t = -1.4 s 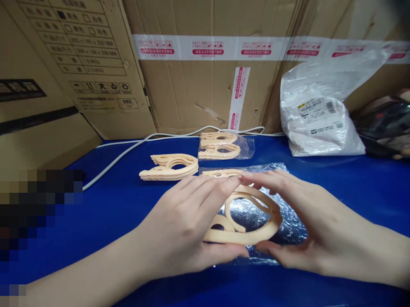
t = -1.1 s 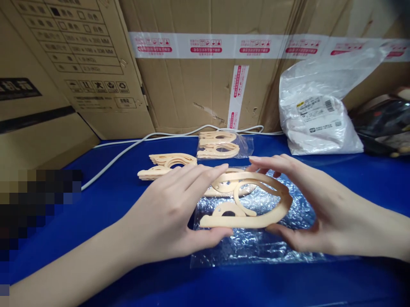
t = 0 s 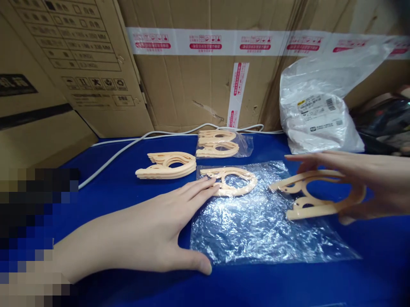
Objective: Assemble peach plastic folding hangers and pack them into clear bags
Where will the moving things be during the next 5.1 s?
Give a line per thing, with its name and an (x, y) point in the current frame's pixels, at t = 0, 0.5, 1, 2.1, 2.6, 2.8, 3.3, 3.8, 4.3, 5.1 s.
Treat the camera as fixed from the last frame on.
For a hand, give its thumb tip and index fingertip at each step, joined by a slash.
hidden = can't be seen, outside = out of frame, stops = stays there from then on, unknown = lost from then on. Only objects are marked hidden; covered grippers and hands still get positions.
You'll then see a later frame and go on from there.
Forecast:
clear plastic bag: (259, 217) (257, 215) (263, 219) (261, 216) (258, 214) (259, 215) (258, 215) (258, 216) (262, 218) (279, 229)
peach folding hanger: (319, 194) (294, 217) (256, 220) (237, 221) (237, 221) (237, 222) (236, 223) stops
peach folding hanger: (168, 162) (168, 162) (168, 162) (168, 162) (168, 162) (168, 162) (168, 162) (168, 162) (171, 162) (240, 211)
left hand: (213, 273)/(218, 187) (212, 274)/(217, 188) (225, 249)/(221, 190) (223, 244)/(221, 192) (221, 243)/(221, 191) (222, 244)/(221, 189) (219, 240)/(222, 192) (215, 231)/(217, 177) (167, 179)/(170, 148) (235, 239)/(236, 177)
right hand: (324, 199)/(292, 159) (315, 219)/(278, 169) (291, 214)/(260, 171) (272, 192)/(252, 164) (275, 213)/(247, 168) (273, 214)/(245, 169) (276, 223)/(244, 173) (281, 215)/(251, 168) (280, 187)/(270, 189) (268, 242)/(244, 170)

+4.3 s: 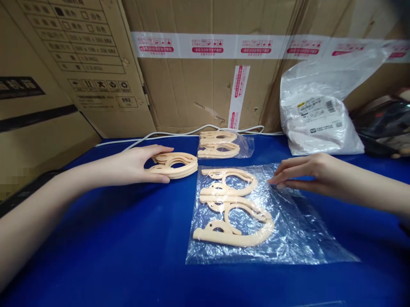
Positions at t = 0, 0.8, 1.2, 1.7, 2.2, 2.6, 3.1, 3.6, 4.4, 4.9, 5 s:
clear plastic bag: (263, 217) (279, 225) (279, 225) (279, 225) (262, 217) (262, 217) (264, 217) (261, 214) stops
peach folding hanger: (174, 162) (241, 208) (250, 202) (319, 165) (291, 178) (267, 188) (248, 184) (235, 181) (231, 181) stops
left hand: (170, 178)/(173, 148) (236, 235)/(238, 177) (243, 237)/(240, 176) (199, 186)/(201, 188) (199, 187)/(203, 186) (198, 191)/(198, 191) (199, 190)/(196, 196) (198, 190)/(197, 195) (198, 189)/(198, 190) (196, 186)/(197, 189) (194, 183)/(197, 185)
right hand: (280, 186)/(270, 189) (268, 238)/(245, 169) (266, 231)/(243, 175) (326, 172)/(303, 140) unknown

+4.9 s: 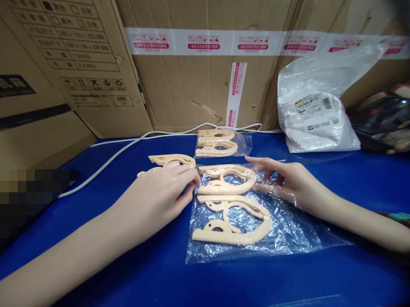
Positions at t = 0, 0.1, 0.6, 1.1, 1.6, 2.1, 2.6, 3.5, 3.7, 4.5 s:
clear plastic bag: (259, 211) (260, 211) (260, 212) (260, 210) (268, 214) (268, 214) (268, 214) (255, 211) stops
peach folding hanger: (171, 160) (171, 160) (173, 163) (172, 163) (223, 192) (247, 216) (319, 167) (281, 214) (274, 216) (244, 223)
left hand: (193, 185)/(194, 188) (191, 182)/(194, 184) (178, 177)/(175, 145) (173, 178)/(171, 146) (221, 218)/(224, 160) (249, 243)/(249, 185) (195, 224)/(175, 223) (191, 237)/(177, 243) (191, 237)/(177, 245) (186, 236)/(181, 245)
right hand: (253, 186)/(244, 160) (252, 186)/(244, 160) (264, 175)/(255, 155) (273, 165)/(266, 163) (271, 199)/(259, 161) (260, 238)/(240, 179) (323, 169)/(305, 130) (313, 223)/(275, 174) unknown

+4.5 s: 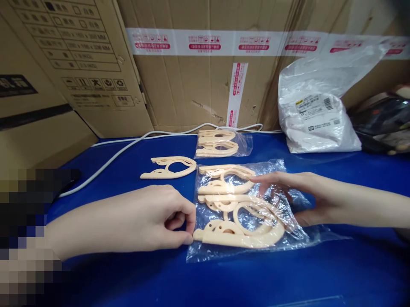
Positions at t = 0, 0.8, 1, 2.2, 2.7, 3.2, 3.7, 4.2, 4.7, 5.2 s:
clear plastic bag: (255, 210) (256, 209) (256, 209) (258, 209) (260, 210) (258, 210) (241, 206) (249, 208) (249, 208) (246, 206)
peach folding hanger: (227, 179) (227, 179) (227, 179) (227, 179) (227, 179) (227, 179) (218, 176) stops
peach folding hanger: (245, 223) (239, 222) (236, 222) (235, 221) (235, 221) (235, 221) (224, 214) stops
peach folding hanger: (170, 168) (170, 168) (170, 168) (170, 168) (172, 167) (168, 161) (165, 139) (219, 176) (251, 209) (295, 165)
left hand: (186, 236)/(182, 245) (201, 244)/(180, 245) (200, 237)/(177, 243) unknown
right hand: (283, 216)/(252, 178) (280, 220)/(248, 180) (279, 222)/(247, 183) (277, 213)/(244, 181) (280, 188)/(258, 161) (301, 225)/(263, 170) (279, 217)/(251, 167) (271, 194)/(258, 152) (263, 241)/(242, 178) (304, 178)/(281, 135)

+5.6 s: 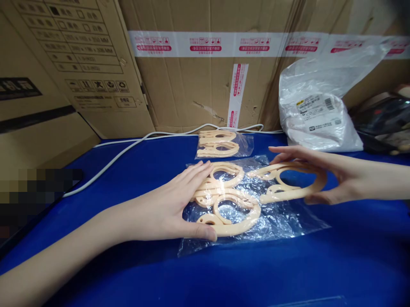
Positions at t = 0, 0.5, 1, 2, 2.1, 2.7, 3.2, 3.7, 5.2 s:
clear plastic bag: (247, 207) (245, 207) (244, 205) (261, 203) (265, 205) (242, 196) (228, 195) (225, 203) (219, 135)
peach folding hanger: (287, 182) (251, 188) (234, 190) hidden hidden hidden (222, 193) (222, 197) hidden
left hand: (211, 236)/(211, 167) (214, 225)/(213, 163) (217, 210)/(218, 165) (270, 234)/(263, 184) (272, 239)/(267, 187) (273, 232)/(279, 214) (266, 249)/(287, 236) (268, 282)/(263, 262) (232, 149)/(235, 143)
right hand: (305, 197)/(272, 151) (278, 205)/(255, 155) (266, 195)/(251, 153) (266, 165)/(256, 150) (266, 160)/(256, 146) (252, 177)/(235, 156) (235, 175)/(221, 165) (209, 166)/(228, 169) (216, 110)/(221, 109)

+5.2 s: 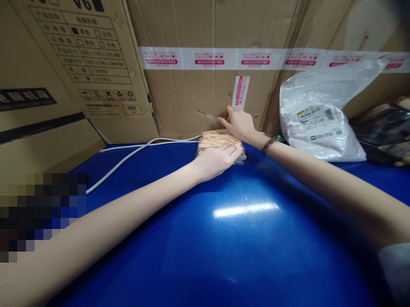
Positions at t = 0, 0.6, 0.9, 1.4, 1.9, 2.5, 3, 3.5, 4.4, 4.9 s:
left hand: (234, 158)/(237, 152) (230, 157)/(238, 150) (228, 157)/(237, 145) (227, 176)/(233, 150) (227, 202)/(222, 175) stops
right hand: (218, 120)/(223, 118) (217, 130)/(224, 135) (218, 126)/(225, 134) (240, 126)/(238, 125) (233, 202)/(225, 175) stops

